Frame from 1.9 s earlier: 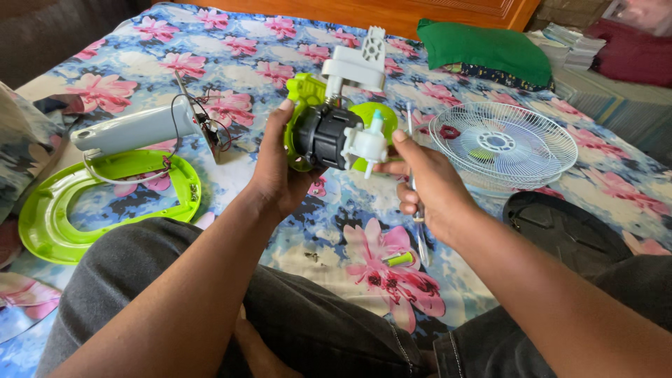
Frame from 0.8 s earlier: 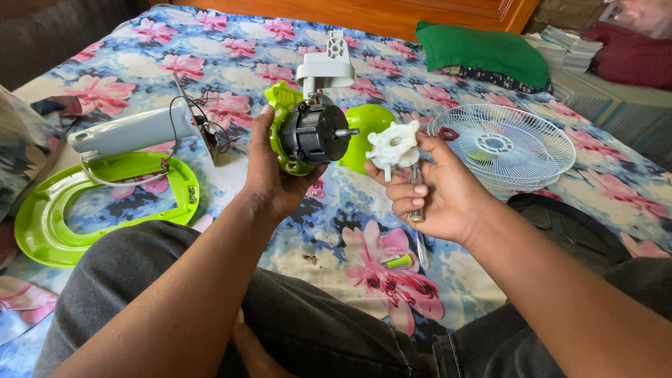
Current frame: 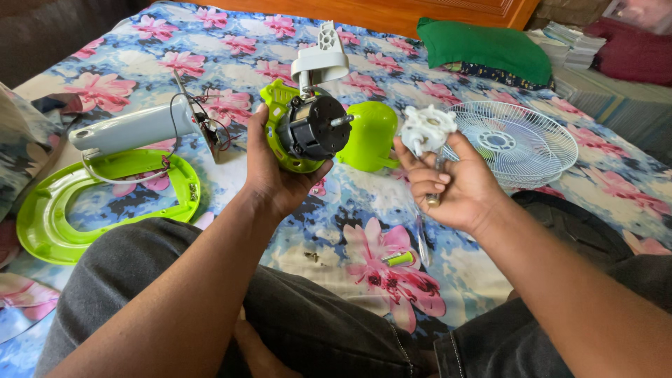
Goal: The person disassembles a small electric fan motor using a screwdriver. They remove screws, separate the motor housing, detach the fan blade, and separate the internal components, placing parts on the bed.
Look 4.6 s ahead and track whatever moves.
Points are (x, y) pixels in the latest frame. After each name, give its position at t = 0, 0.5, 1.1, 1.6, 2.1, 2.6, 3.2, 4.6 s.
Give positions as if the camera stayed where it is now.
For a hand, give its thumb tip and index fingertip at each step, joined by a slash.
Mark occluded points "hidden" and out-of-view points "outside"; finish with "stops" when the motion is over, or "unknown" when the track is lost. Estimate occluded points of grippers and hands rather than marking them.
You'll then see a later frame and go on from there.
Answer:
black fan motor with green plate: (308, 128) (309, 130) (316, 134) (314, 136) (322, 138) (338, 141) (356, 151) (375, 165)
white plastic gearbox: (427, 128) (458, 182) (434, 216) stops
grey-white fan neck bracket: (321, 61) (322, 67) (334, 69) (334, 72) (341, 77) (358, 76) (391, 88) (437, 133)
clear-handled screwdriver: (437, 173) (469, 207) (460, 238) (473, 186) (447, 172) (435, 137) (484, 137) (485, 138)
left hand: (258, 108)/(308, 112) (262, 110)/(312, 116) (267, 108)/(309, 118) (267, 108)/(312, 120) (276, 110)/(322, 124) (291, 121)/(345, 129) (310, 118)/(355, 136) (368, 149)/(363, 140)
right hand: (447, 129)/(433, 156) (465, 178)/(450, 184) (453, 209)/(440, 221) (463, 192)/(467, 208) (439, 165)/(433, 160) (444, 153)/(431, 133) (463, 128)/(468, 146) (461, 128)/(462, 138)

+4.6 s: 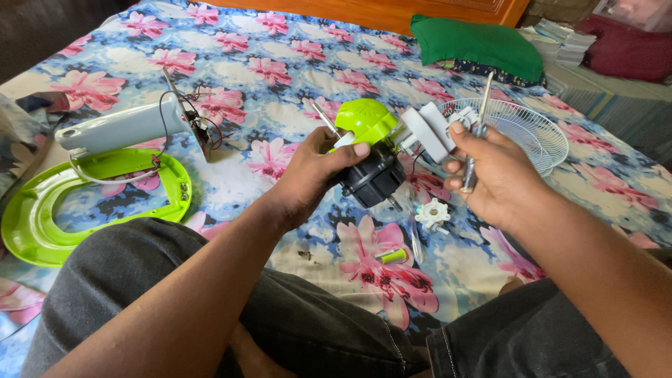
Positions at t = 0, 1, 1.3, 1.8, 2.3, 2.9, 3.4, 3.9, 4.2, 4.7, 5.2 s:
black fan motor with green plate: (370, 163) (364, 183) (366, 192) (355, 244) (361, 240) (342, 211) stops
grey-white fan neck bracket: (430, 130) (417, 131) (416, 137) (364, 194) (373, 174) (341, 153) stops
clear-handled screwdriver: (478, 134) (467, 125) (449, 133) (394, 172) (415, 174) (396, 185) (400, 187) (398, 190) (395, 190) (398, 193) (393, 182)
left hand: (362, 146)/(357, 138) (337, 137)/(371, 169) (343, 144)/(381, 181) (345, 176)/(354, 187) (383, 199)/(371, 183) (353, 168)/(346, 161) (353, 169)/(346, 162) (352, 168)/(348, 163) (351, 169)/(346, 164) stops
right hand: (455, 125)/(455, 135) (445, 129)/(443, 124) (438, 130)/(426, 127) (374, 190)/(378, 180) (412, 172)/(405, 147) (401, 192)/(392, 180) (399, 186)/(392, 182) (401, 181)/(386, 186) (399, 186)/(386, 192) (400, 187)/(395, 186) (392, 191)/(390, 175)

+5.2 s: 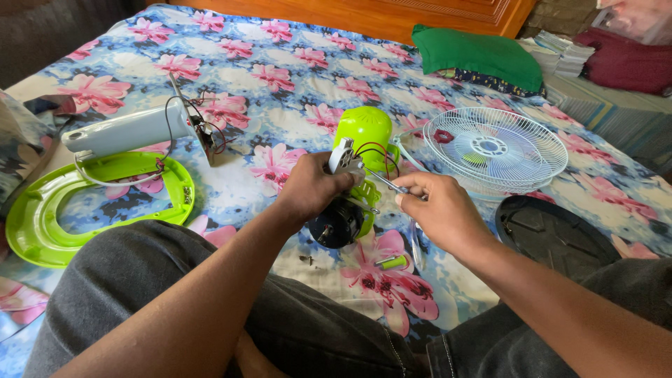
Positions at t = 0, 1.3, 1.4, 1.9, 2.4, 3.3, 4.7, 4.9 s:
grey-white fan neck bracket: (344, 162) (354, 166) (354, 166) (354, 166) (351, 165) (359, 169) (348, 163) (348, 163)
clear-handled screwdriver: (397, 189) (408, 205) (408, 205) (417, 202) (407, 204) stops
left hand: (357, 179)/(351, 176) (362, 189)/(355, 181) (363, 189)/(355, 182) (363, 189)/(353, 183) (358, 186)/(352, 183) (366, 196)/(363, 191) (356, 183)/(353, 183) (356, 183)/(354, 182)
right hand: (396, 198)/(393, 182) (403, 193)/(379, 206) (402, 197)/(380, 206) (408, 186)/(380, 192) (405, 190)/(380, 193) stops

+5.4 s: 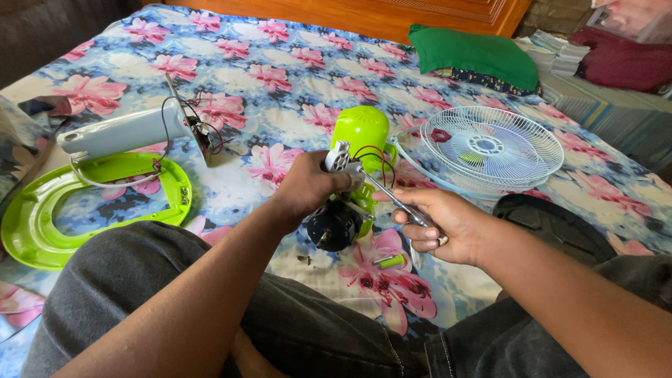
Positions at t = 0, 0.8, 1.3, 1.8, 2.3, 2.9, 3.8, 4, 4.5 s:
black fan motor with green plate: (340, 223) (339, 226) (340, 226) (340, 229) (342, 230) (347, 232) (350, 232) (349, 235) (349, 238)
grey-white fan neck bracket: (342, 163) (342, 168) (344, 168) (345, 170) (350, 171) (361, 175) (360, 169) (365, 171) (381, 193)
clear-handled screwdriver: (402, 207) (404, 204) (394, 194) (391, 198) (399, 202) (419, 227) (424, 226) (418, 227) (413, 226)
left hand: (351, 181)/(353, 175) (354, 188)/(348, 163) (356, 188)/(348, 161) (359, 192)/(349, 166) (363, 194)/(352, 166) (370, 202)/(359, 167) (369, 182)/(356, 160) (381, 178)/(365, 160) (373, 151)/(383, 154)
right hand: (398, 193)/(378, 198) (398, 200)/(385, 211) (394, 207)/(393, 205) (393, 210)/(391, 218) (402, 207)/(403, 209) (393, 209)/(398, 215) (386, 209)/(389, 206) (379, 206)/(380, 188) (373, 200)/(378, 185)

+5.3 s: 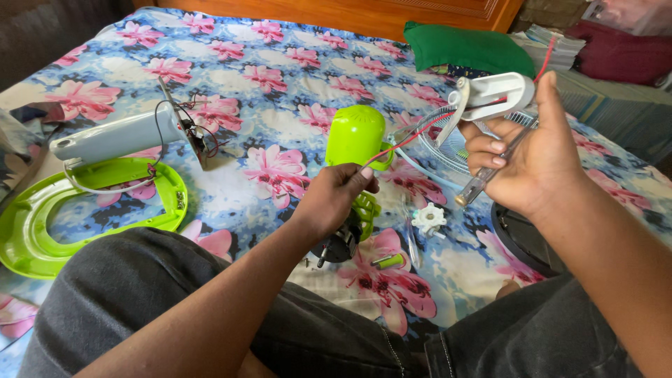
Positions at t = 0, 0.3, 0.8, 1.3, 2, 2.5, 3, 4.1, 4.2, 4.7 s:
black fan motor with green plate: (345, 233) (341, 228) (330, 223) (329, 226) (333, 240) (319, 232) (317, 237) (328, 196) (322, 169) (272, 112)
grey-white fan neck bracket: (494, 97) (529, 88) (561, 88) (502, 109) (506, 107) (493, 113) (461, 136) (462, 137) (464, 137) (459, 138)
clear-handled screwdriver: (498, 163) (510, 157) (529, 148) (490, 166) (491, 162) (475, 174) (464, 195) stops
left hand: (370, 173)/(372, 190) (346, 155)/(359, 177) (314, 149)/(326, 160) (325, 147)/(341, 155) (371, 190)/(365, 183) (324, 163)/(307, 181) (319, 213)/(314, 212) (308, 168)/(308, 181) (292, 150)/(297, 159) (250, 111)/(251, 114)
right hand: (556, 71)/(468, 109) (581, 77)/(492, 100) (580, 78)/(516, 86) (518, 101)/(472, 117) (491, 110)/(459, 114) (483, 115)/(448, 126) (468, 133)/(435, 151) (469, 137)/(440, 150) (471, 135)/(442, 148) (467, 133)/(440, 147)

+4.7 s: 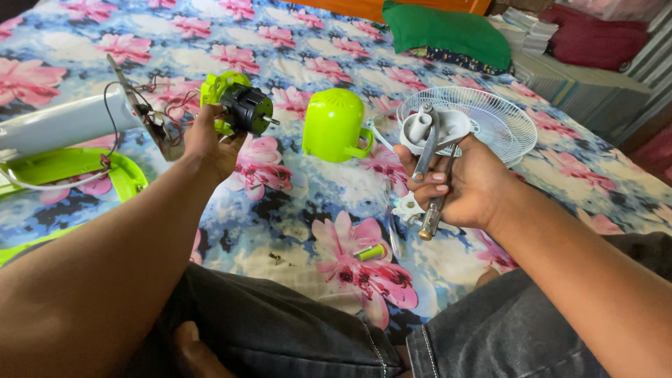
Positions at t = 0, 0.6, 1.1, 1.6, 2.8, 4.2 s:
black fan motor with green plate: (239, 106) (245, 150) (224, 156) stops
grey-white fan neck bracket: (435, 129) (415, 141) (366, 178) (325, 193) (295, 168) (307, 172)
clear-handled screwdriver: (441, 192) (429, 205) (401, 237) (407, 232) (380, 185) (378, 175)
left hand: (216, 106)/(218, 109) (233, 167)/(222, 167) (320, 155)/(352, 178) (302, 178)/(344, 188) (288, 142)/(303, 148) (309, 150)/(323, 154)
right hand: (442, 123)/(415, 139) (422, 133)/(390, 154) (379, 159)/(352, 194) (378, 162)/(358, 203) (378, 182)/(361, 182) (379, 187)/(364, 174)

